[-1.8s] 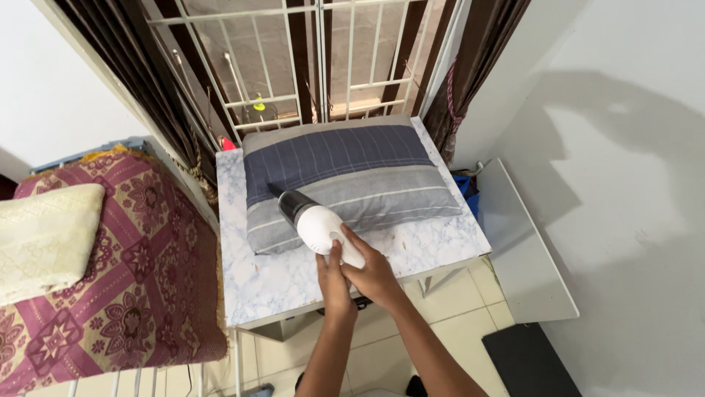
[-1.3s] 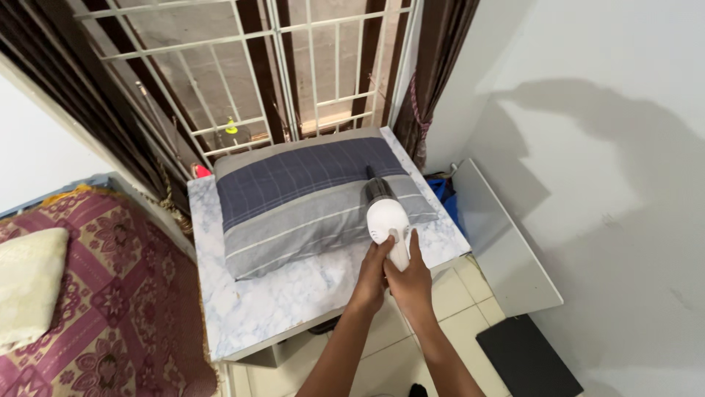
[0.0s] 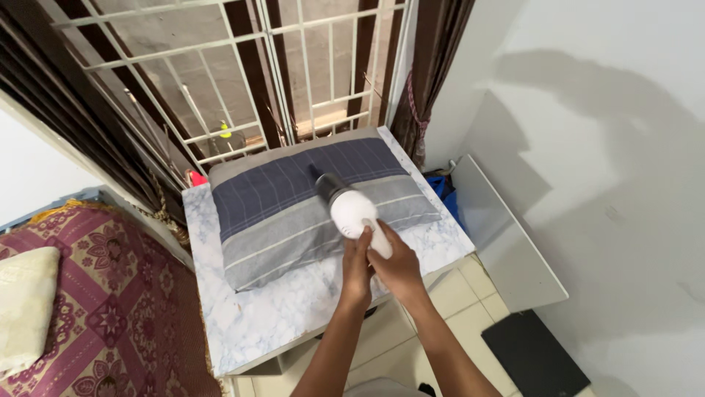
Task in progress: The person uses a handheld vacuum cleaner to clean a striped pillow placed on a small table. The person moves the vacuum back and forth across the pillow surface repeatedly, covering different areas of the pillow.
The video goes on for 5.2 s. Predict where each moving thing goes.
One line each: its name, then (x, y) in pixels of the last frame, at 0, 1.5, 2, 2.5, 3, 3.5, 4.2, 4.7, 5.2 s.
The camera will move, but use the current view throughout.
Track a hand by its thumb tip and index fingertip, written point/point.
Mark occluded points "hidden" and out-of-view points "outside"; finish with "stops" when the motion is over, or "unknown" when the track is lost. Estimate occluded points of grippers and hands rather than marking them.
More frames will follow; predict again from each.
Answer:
white handheld vacuum cleaner: (348, 207) (370, 232) (363, 240) (325, 269) (384, 250) (389, 249) (320, 278) (359, 251) (460, 236)
left hand: (365, 231)/(360, 223) (382, 259)/(375, 246) (368, 267)/(378, 261) (359, 284)/(333, 290) (402, 277)/(389, 263) (394, 278)/(397, 264) (346, 291)/(329, 287) (392, 269)/(361, 268) (479, 254)/(457, 248)
right hand: (370, 253)/(379, 224) (382, 288)/(397, 247) (370, 298)/(382, 246) (372, 311)/(361, 268) (403, 301)/(416, 261) (393, 304)/(411, 260) (371, 314)/(352, 270) (405, 286)/(396, 249) (479, 276)/(488, 246)

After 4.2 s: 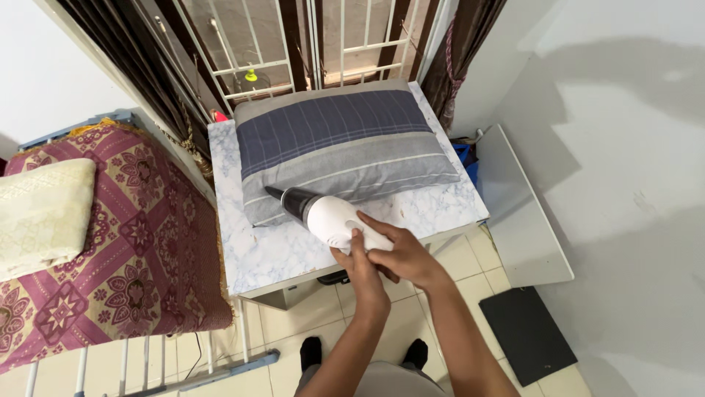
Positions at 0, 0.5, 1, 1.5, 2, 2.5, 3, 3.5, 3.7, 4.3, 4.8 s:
white handheld vacuum cleaner: (327, 216) (368, 197) (472, 195) (457, 195) (392, 202) (321, 221) (290, 241) (382, 206) (426, 199) (430, 189) (346, 192)
left hand: (351, 230)/(335, 229) (398, 217)/(369, 216) (488, 213)/(467, 208) (463, 215)/(458, 208) (393, 229)/(396, 219) (314, 256)/(334, 242) (307, 261)/(307, 248) (404, 226)/(381, 225) (444, 222)/(423, 213) (441, 218)/(421, 204) (357, 225)/(342, 218)
right hand: (373, 254)/(360, 213) (409, 233)/(405, 198) (485, 235)/(499, 209) (463, 239)/(476, 207) (397, 255)/(412, 217) (321, 282)/(340, 233) (327, 281)/(319, 241) (418, 249)/(417, 215) (451, 243)/(458, 214) (436, 238)/(452, 209) (358, 245)/(369, 204)

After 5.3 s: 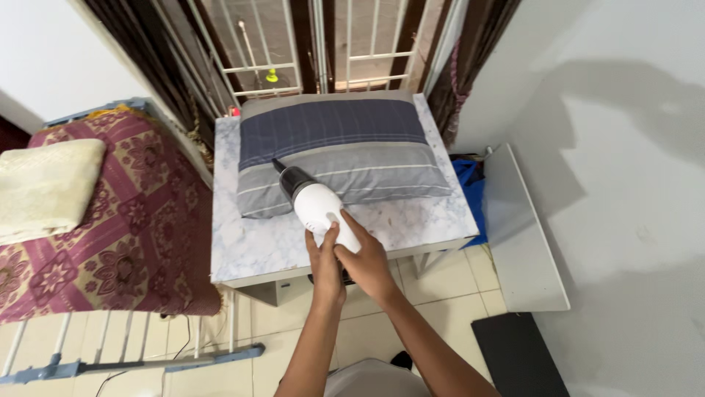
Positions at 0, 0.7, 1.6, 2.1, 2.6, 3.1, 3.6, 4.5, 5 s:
white handheld vacuum cleaner: (314, 203) (435, 197) (298, 190) (390, 189) (336, 181) (329, 177) (356, 167) (335, 180) (380, 186)
left hand: (333, 227)/(317, 219) (439, 225)/(426, 210) (315, 215)/(300, 208) (386, 214)/(382, 198) (337, 211)/(341, 195) (343, 203)/(327, 191) (349, 193)/(357, 183) (352, 206)/(333, 202) (375, 214)/(374, 200)
right hand: (339, 248)/(345, 210) (434, 245)/(455, 218) (322, 234)/(328, 199) (377, 238)/(405, 210) (343, 238)/(354, 197) (345, 221)/(358, 192) (348, 217)/(368, 184) (357, 226)/(367, 196) (371, 233)/(396, 205)

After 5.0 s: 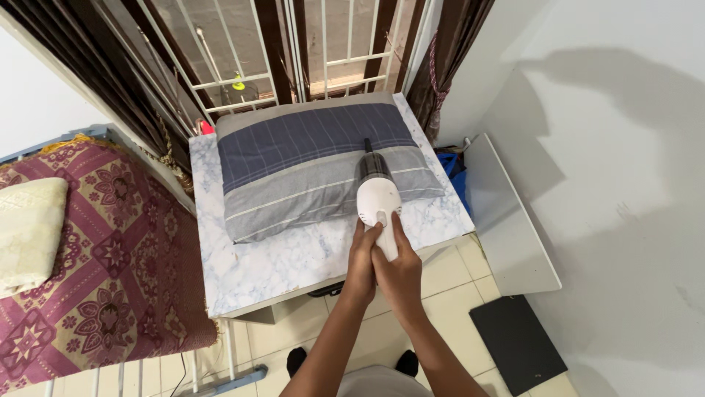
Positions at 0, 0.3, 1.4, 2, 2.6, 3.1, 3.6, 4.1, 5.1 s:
white handheld vacuum cleaner: (377, 196) (326, 206) (407, 203) (325, 207) (307, 224) (381, 214) (416, 213) (339, 205) (366, 214)
left hand: (376, 226)/(370, 210) (333, 239)/(333, 224) (406, 231)/(403, 214) (335, 243)/(326, 235) (338, 244)/(308, 251) (407, 245)/(370, 227) (425, 245)/(398, 223) (347, 236)/(337, 216) (400, 235)/(355, 237)
right hand: (374, 245)/(394, 214) (346, 262)/(345, 218) (402, 252)/(422, 226) (350, 262)/(349, 217) (348, 268)/(342, 227) (405, 262)/(413, 230) (415, 264)/(437, 236) (351, 264)/(359, 220) (409, 259)/(406, 224)

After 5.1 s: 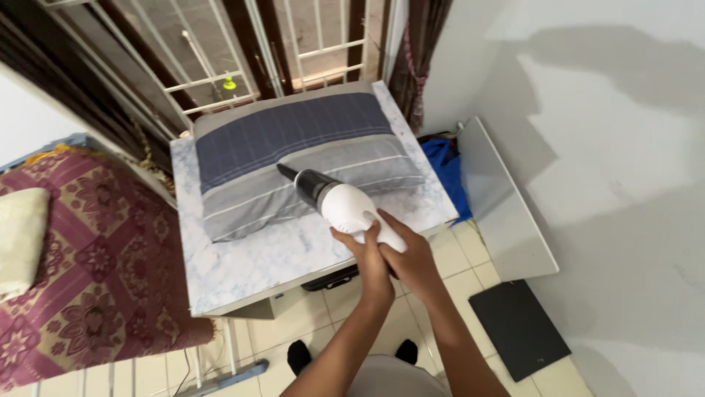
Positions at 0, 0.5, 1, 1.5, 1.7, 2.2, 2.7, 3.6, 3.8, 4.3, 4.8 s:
white handheld vacuum cleaner: (340, 204) (457, 203) (444, 193) (407, 172) (402, 156) (384, 116) (379, 107) (413, 155) (430, 178) (444, 192) (424, 193)
left hand: (374, 224)/(334, 228) (464, 225)/(450, 210) (465, 220)/(425, 209) (421, 197)/(398, 185) (420, 176)/(390, 176) (395, 127)/(379, 133) (388, 116)/(376, 121) (430, 172)/(401, 169) (447, 197)/(417, 194) (456, 220)/(425, 210) (439, 221)/(413, 203)
right hand: (383, 248)/(381, 213) (461, 245)/(478, 219) (467, 242)/(475, 211) (422, 217)/(429, 186) (422, 195)/(428, 171) (397, 141)/(405, 123) (389, 130)/(400, 115) (430, 189)/(439, 165) (449, 214)/(457, 189) (458, 239)/(467, 208) (439, 238)/(450, 209)

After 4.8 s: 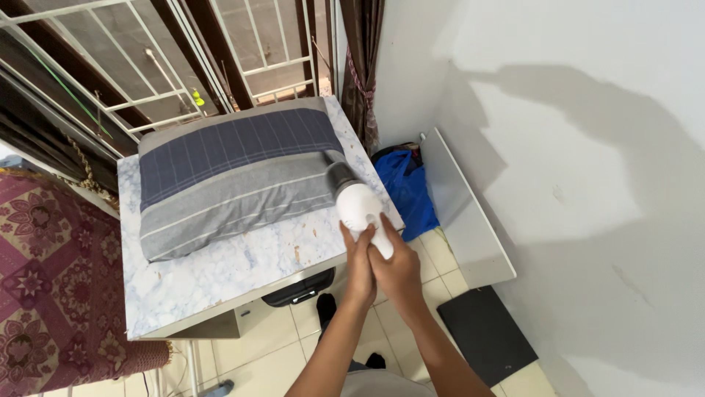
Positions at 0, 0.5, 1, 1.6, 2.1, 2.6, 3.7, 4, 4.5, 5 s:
white handheld vacuum cleaner: (356, 202) (368, 200) (281, 218) (287, 213) (173, 272) (230, 246) (276, 232) (235, 243) (172, 279) (243, 223)
left hand: (368, 230)/(350, 212) (381, 228)/(356, 217) (299, 246)/(278, 244) (291, 247)/(280, 232) (180, 303)/(184, 282) (240, 281)/(230, 263) (273, 268)/(275, 243) (233, 282)/(238, 259) (186, 302)/(183, 295) (243, 265)/(239, 242)
right hand: (370, 246)/(383, 216) (383, 242)/(396, 213) (310, 261)/(312, 224) (292, 264)/(310, 229) (196, 317)/(201, 274) (245, 296)/(263, 260) (272, 284)/(296, 247) (236, 298)/(254, 258) (201, 316)/(201, 276) (242, 283)/(271, 245)

